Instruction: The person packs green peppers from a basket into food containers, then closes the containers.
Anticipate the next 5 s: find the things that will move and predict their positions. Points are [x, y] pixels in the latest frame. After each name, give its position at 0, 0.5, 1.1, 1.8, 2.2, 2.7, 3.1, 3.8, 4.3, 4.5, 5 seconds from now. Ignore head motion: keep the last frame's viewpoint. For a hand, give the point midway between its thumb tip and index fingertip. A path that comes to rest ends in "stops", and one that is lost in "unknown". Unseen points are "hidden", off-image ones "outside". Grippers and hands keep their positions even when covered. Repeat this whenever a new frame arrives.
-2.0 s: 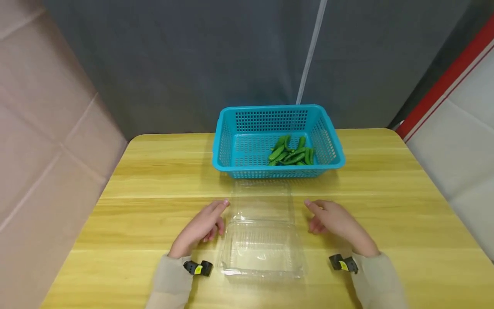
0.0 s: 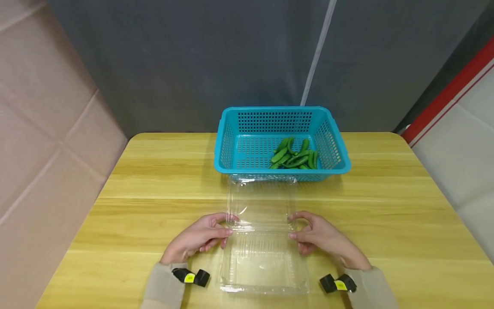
clear plastic clamshell container: [262, 233] [262, 234] [262, 228] [260, 222] [260, 217] [258, 214] [257, 210] [257, 203] [254, 200] stops
left hand: [233, 229] [232, 228] [231, 219] [230, 211] [230, 207] [228, 206] [230, 199] [231, 193] stops
right hand: [290, 230] [291, 229] [290, 219] [287, 215] [286, 210] [283, 207] [282, 205] [282, 199] [279, 194] stops

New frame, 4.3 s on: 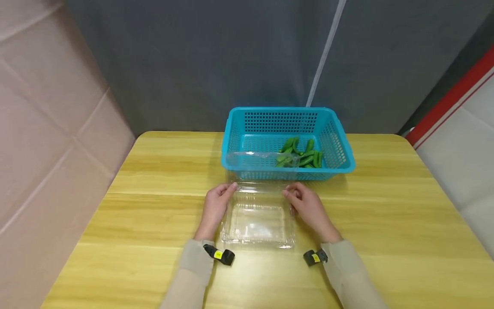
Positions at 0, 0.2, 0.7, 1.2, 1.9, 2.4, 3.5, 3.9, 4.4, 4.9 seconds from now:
clear plastic clamshell container: [260, 197] [260, 197] [260, 197] [259, 197] [251, 196] stops
right hand: [284, 192] [284, 193] [284, 193] [292, 191] [311, 182] [327, 169] [305, 157] stops

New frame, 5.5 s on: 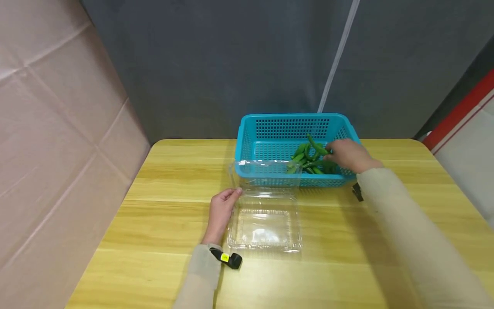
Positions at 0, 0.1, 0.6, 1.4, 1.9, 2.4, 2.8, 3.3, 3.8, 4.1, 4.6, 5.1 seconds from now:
pair of green peppers: [317, 154] [317, 153] [324, 147] [320, 134] [313, 139] [302, 157] [286, 175] [273, 189] [271, 196] [268, 201] [261, 212] [259, 217]
right hand: [326, 157] [327, 155] [329, 145] [327, 133] [322, 141] [312, 162] [295, 182] [283, 195] [280, 201] [275, 206] [265, 216] [263, 222]

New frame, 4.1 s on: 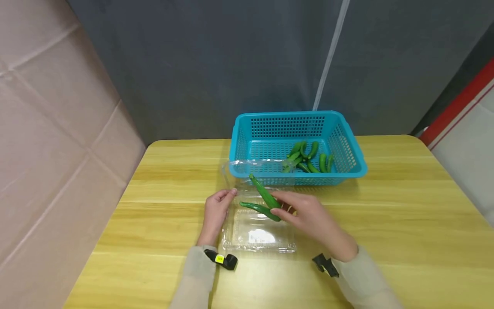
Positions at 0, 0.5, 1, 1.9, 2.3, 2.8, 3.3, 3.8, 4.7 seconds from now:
pair of green peppers: [263, 203] [256, 214] [254, 219] [253, 220] [254, 224] [253, 234] [252, 236] stops
right hand: [271, 207] [261, 217] [258, 223] [258, 223] [259, 227] [256, 233] [256, 235] [257, 232] [271, 212]

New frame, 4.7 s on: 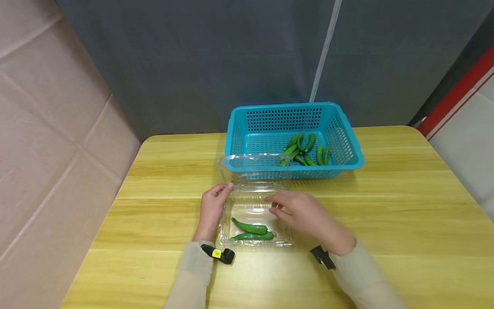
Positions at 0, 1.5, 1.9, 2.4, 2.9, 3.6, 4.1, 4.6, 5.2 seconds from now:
right hand: [268, 207] [304, 176] [306, 162] [295, 145] [293, 150] [291, 157] [294, 159] [294, 157] [298, 149]

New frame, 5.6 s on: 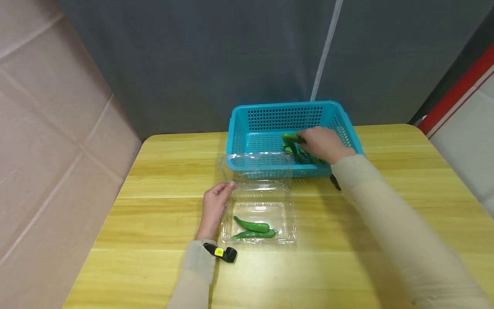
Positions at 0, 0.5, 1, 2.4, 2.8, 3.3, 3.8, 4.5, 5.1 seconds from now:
pair of green peppers: [293, 142] [296, 137] [301, 134] [313, 147] [310, 158] [306, 167] [292, 183] [270, 203] [265, 210]
right hand: [299, 143] [304, 138] [307, 134] [319, 149] [316, 162] [312, 169] [294, 185] [273, 204] [268, 211]

